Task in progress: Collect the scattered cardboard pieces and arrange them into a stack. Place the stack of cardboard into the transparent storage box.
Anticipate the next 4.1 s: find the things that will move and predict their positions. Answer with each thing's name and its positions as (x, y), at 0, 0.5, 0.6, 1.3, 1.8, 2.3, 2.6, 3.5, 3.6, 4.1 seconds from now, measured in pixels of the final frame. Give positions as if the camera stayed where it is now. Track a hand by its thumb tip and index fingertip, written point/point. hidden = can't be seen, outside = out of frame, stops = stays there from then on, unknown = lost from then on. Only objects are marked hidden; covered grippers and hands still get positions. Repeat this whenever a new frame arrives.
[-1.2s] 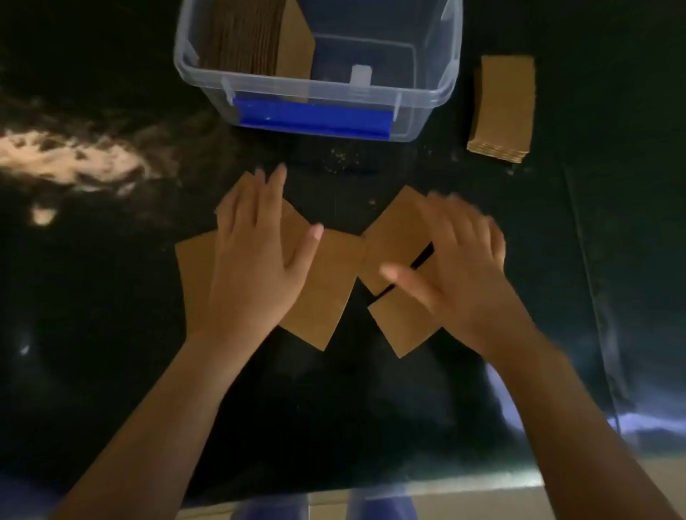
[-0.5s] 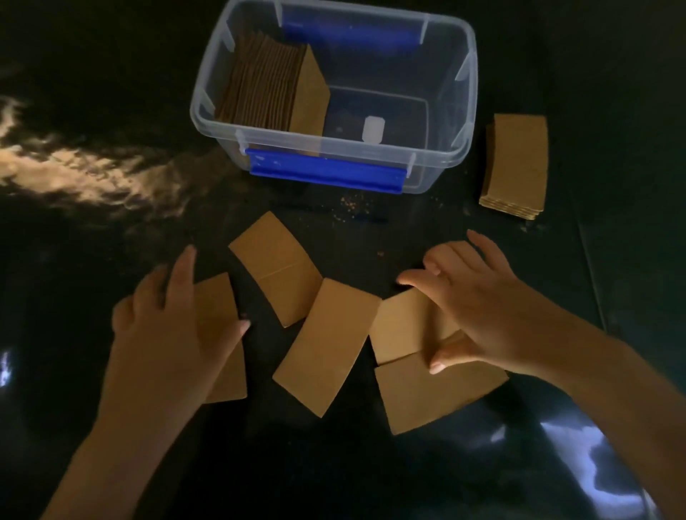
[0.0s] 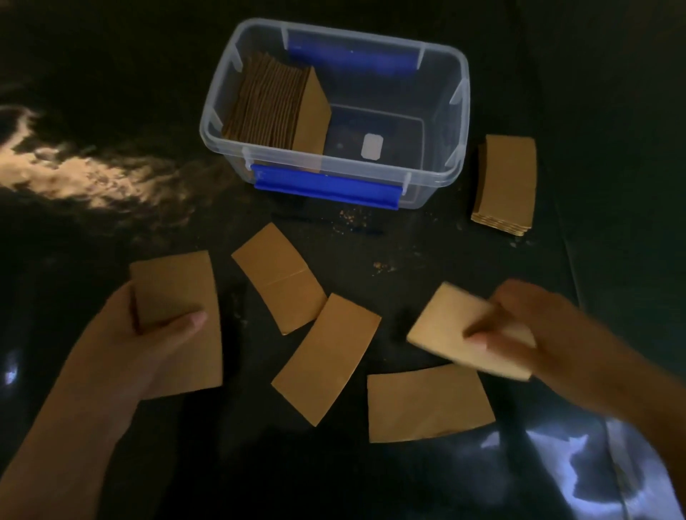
brown cardboard piece: (179, 325) (325, 342) (328, 342) hidden hidden hidden hidden hidden hidden hidden
brown cardboard piece: (327, 358) (327, 358) (342, 372) hidden hidden hidden hidden hidden hidden hidden
brown cardboard piece: (472, 332) (423, 422) (423, 420) (286, 260) (297, 266) (558, 173) (532, 155) (548, 185) (556, 200) hidden
brown cardboard piece: (429, 403) (429, 403) (409, 390) hidden hidden hidden hidden hidden hidden hidden
stack of brown cardboard pieces: (506, 183) (506, 183) (506, 183) (506, 183) (506, 183) (506, 183) (506, 183) (538, 194) (546, 203) (536, 242)
left hand: (225, 317)/(169, 268) (338, 351)/(313, 310) (342, 353)/(314, 305) (262, 269)/(251, 252) (299, 279)/(286, 251) (550, 185)/(535, 144) (522, 172)/(497, 138) (543, 201)/(502, 148) (555, 217)/(494, 165) (491, 283)/(470, 214)
right hand: (465, 339)/(472, 341) (413, 441)/(411, 381) (412, 430)/(418, 395) (292, 251)/(310, 240) (300, 285)/(322, 247) (570, 197)/(580, 169) (546, 173)/(547, 160) (537, 177)/(521, 148) (554, 185)/(535, 154) (565, 263)/(570, 202)

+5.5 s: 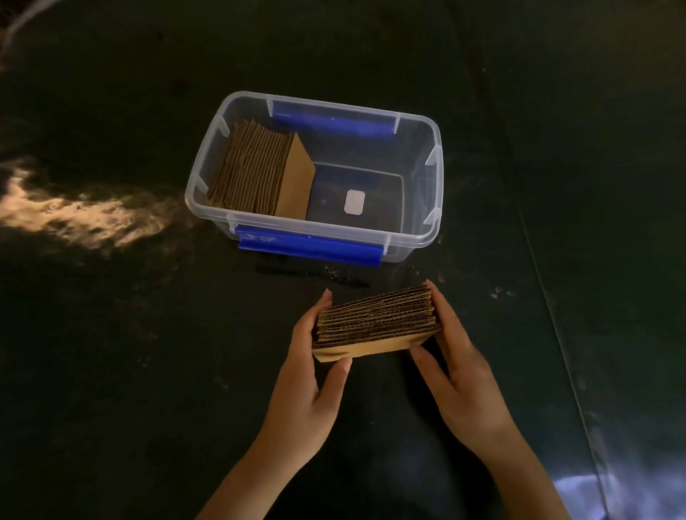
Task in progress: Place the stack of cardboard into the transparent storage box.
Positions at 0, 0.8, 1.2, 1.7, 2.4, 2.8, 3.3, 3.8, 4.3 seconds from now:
stack of brown cardboard pieces: (375, 323) (378, 332) (397, 126) (398, 180) (404, 193) (407, 193) (405, 194) (401, 194) (406, 197)
left hand: (354, 359)/(332, 295) (349, 366)/(351, 311) (389, 172)/(372, 131) (409, 219)/(385, 169) (428, 216)/(398, 206) (426, 226)/(395, 191) (424, 228)/(384, 187) (427, 219)/(393, 196) (407, 212)/(393, 197)
right hand: (411, 351)/(431, 286) (423, 347)/(417, 305) (440, 109)/(424, 83) (404, 166)/(387, 156) (419, 151)/(397, 149) (405, 149)/(395, 158) (395, 142)/(410, 162) (436, 102)/(418, 122) (465, 124)/(440, 132)

